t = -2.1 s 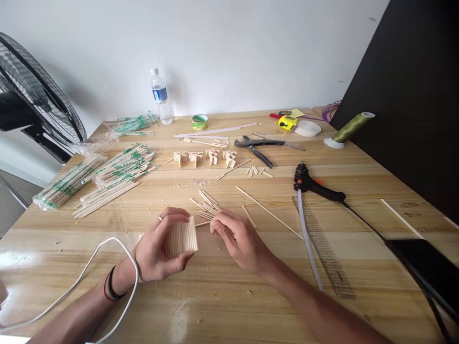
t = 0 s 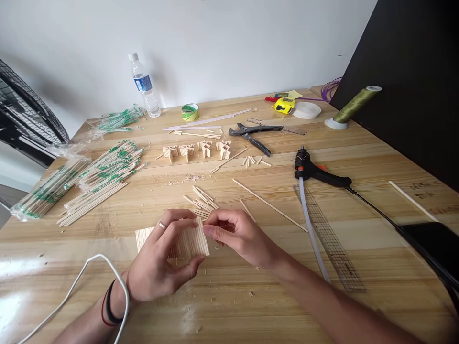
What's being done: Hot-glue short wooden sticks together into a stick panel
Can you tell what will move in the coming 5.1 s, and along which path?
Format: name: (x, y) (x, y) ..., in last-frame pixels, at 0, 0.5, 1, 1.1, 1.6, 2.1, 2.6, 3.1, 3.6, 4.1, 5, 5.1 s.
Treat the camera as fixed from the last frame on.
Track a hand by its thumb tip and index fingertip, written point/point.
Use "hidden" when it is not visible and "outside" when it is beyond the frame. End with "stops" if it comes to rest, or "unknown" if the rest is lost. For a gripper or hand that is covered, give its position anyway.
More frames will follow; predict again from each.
wooden stick panel: (179, 241) (180, 244) (180, 246) (180, 245) (180, 246) (181, 250) stops
left hand: (197, 252)/(200, 227) (200, 256)/(201, 230) (200, 257)/(200, 232) (200, 258)/(200, 232) (201, 257)/(202, 228) (204, 263)/(213, 228) (204, 260)/(212, 218) stops
right hand: (199, 229)/(206, 237) (199, 232)/(207, 238) (199, 233)/(207, 239) (199, 232)/(206, 239) (207, 215)/(206, 228) (201, 229)/(204, 229) (205, 226)/(204, 227) stops

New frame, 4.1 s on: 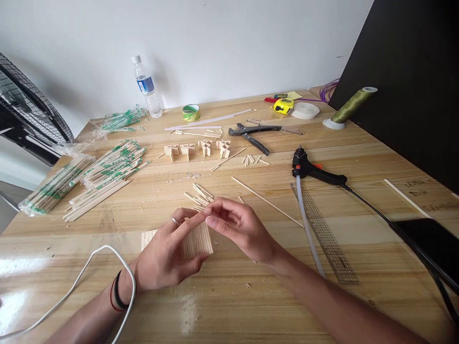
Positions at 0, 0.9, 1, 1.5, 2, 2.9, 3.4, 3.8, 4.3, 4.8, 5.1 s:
right hand: (205, 218)/(203, 219) (204, 217)/(203, 220) (205, 218)/(203, 220) (206, 219)/(204, 220) (206, 218)/(206, 226) (204, 216)/(202, 222) (203, 218)/(202, 224) (206, 215)/(207, 225) (205, 217)/(204, 224) (205, 219)/(207, 229) (205, 219)/(205, 228)

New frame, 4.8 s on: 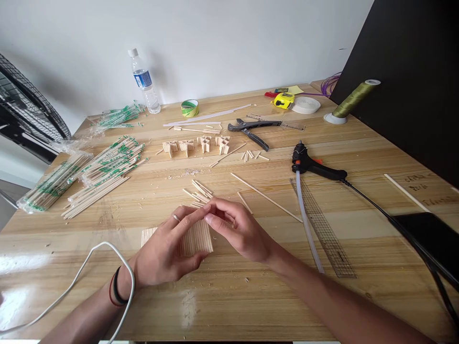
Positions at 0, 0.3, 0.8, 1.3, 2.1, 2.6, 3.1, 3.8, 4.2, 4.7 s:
wooden stick panel: (181, 239) (181, 239) (180, 242) (180, 242) (180, 242) (179, 243) (176, 246) (174, 247) (173, 250) (171, 249)
left hand: (204, 252)/(211, 207) (204, 252)/(211, 207) (202, 255)/(210, 206) (204, 255)/(211, 207) (204, 256)/(210, 207) (203, 254)/(211, 209) (203, 251)/(214, 215) (202, 248)/(212, 208) (204, 278)/(218, 221) (198, 261)/(212, 225)
right hand: (204, 215)/(206, 224) (204, 214)/(204, 224) (205, 214)/(206, 224) (204, 215)/(205, 225) (203, 215)/(206, 226) (203, 217)/(200, 224) (205, 220)/(212, 231) (213, 204)/(208, 215) (263, 168)/(254, 175) (310, 156)/(309, 145)

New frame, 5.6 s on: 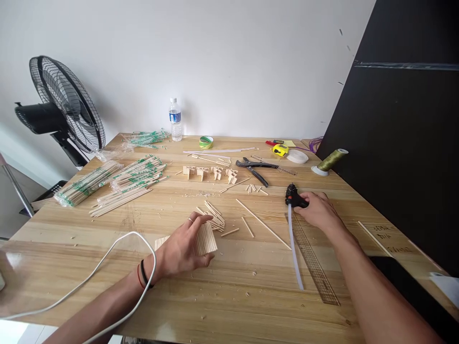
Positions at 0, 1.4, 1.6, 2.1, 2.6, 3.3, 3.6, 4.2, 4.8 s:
wooden stick panel: (189, 245) (191, 230) (191, 235) (192, 234) (192, 234) stops
black hot glue gun: (296, 199) (260, 223) (258, 227) (259, 231) (256, 235) (255, 234) (255, 234) (257, 231) (257, 228)
left hand: (208, 254)/(214, 220) (199, 239)/(200, 217) (197, 245)/(201, 222) (199, 244)/(202, 221) (200, 244)/(202, 222) (201, 243)/(203, 222) (201, 245)/(202, 222) (200, 245)/(204, 223) (200, 247)/(206, 224)
right hand: (297, 204)/(296, 198) (259, 228)/(248, 249) (257, 235)/(250, 251) (256, 241)/(253, 255) (251, 246)/(243, 255) (250, 244)/(238, 252) (249, 243)/(241, 255) (250, 239)/(242, 253) (247, 236)/(249, 250)

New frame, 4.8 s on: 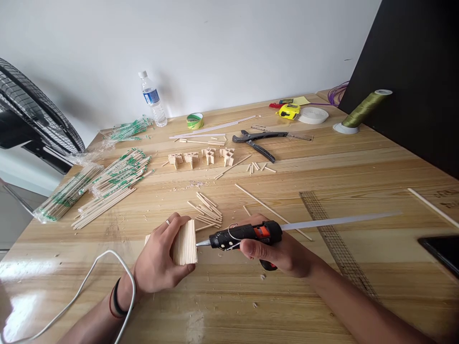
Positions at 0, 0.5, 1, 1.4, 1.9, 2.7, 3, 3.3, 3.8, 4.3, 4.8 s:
right hand: (238, 245)/(248, 255) (235, 240)/(254, 253) (235, 237)/(254, 252) (234, 236)/(255, 249) (231, 235)/(256, 248) (232, 234)/(257, 246) (230, 230)/(249, 248) (234, 230)/(249, 249) (237, 230)/(251, 250) (237, 231)/(254, 248) (235, 236)/(254, 250)

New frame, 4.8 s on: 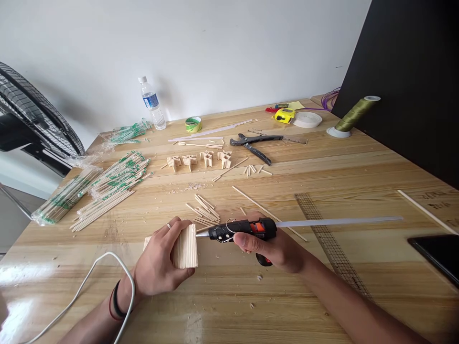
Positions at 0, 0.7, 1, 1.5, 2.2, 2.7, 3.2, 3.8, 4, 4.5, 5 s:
wooden stick panel: (179, 247) (178, 247) (178, 248) (177, 244) (172, 243) (171, 244) (171, 242) (170, 242) (167, 240) (173, 248) (174, 248)
black hot glue gun: (245, 230) (246, 229) (245, 228) (245, 216) (246, 198) stops
short wooden stick: hidden hidden hidden (226, 232) (226, 232) (226, 232) (226, 232) (226, 232) (226, 232) (212, 237) (215, 263)
left hand: (189, 258)/(195, 229) (189, 259)/(195, 229) (188, 259)/(195, 228) (187, 252)/(191, 226) (188, 254)/(197, 227) (189, 253)/(199, 229) (186, 253)/(200, 228) (185, 251)/(199, 227) (179, 251)/(194, 224) (183, 261)/(201, 232) (192, 268)/(209, 230)
right hand: (231, 236)/(251, 250) (230, 234)/(252, 247) (230, 231)/(253, 244) (225, 216)/(245, 228) (249, 205)/(243, 190) (253, 203)/(245, 180) (237, 207)/(229, 209) (229, 216)/(222, 222) (227, 220)/(219, 218) (218, 235)/(214, 236) (219, 246)/(219, 255)

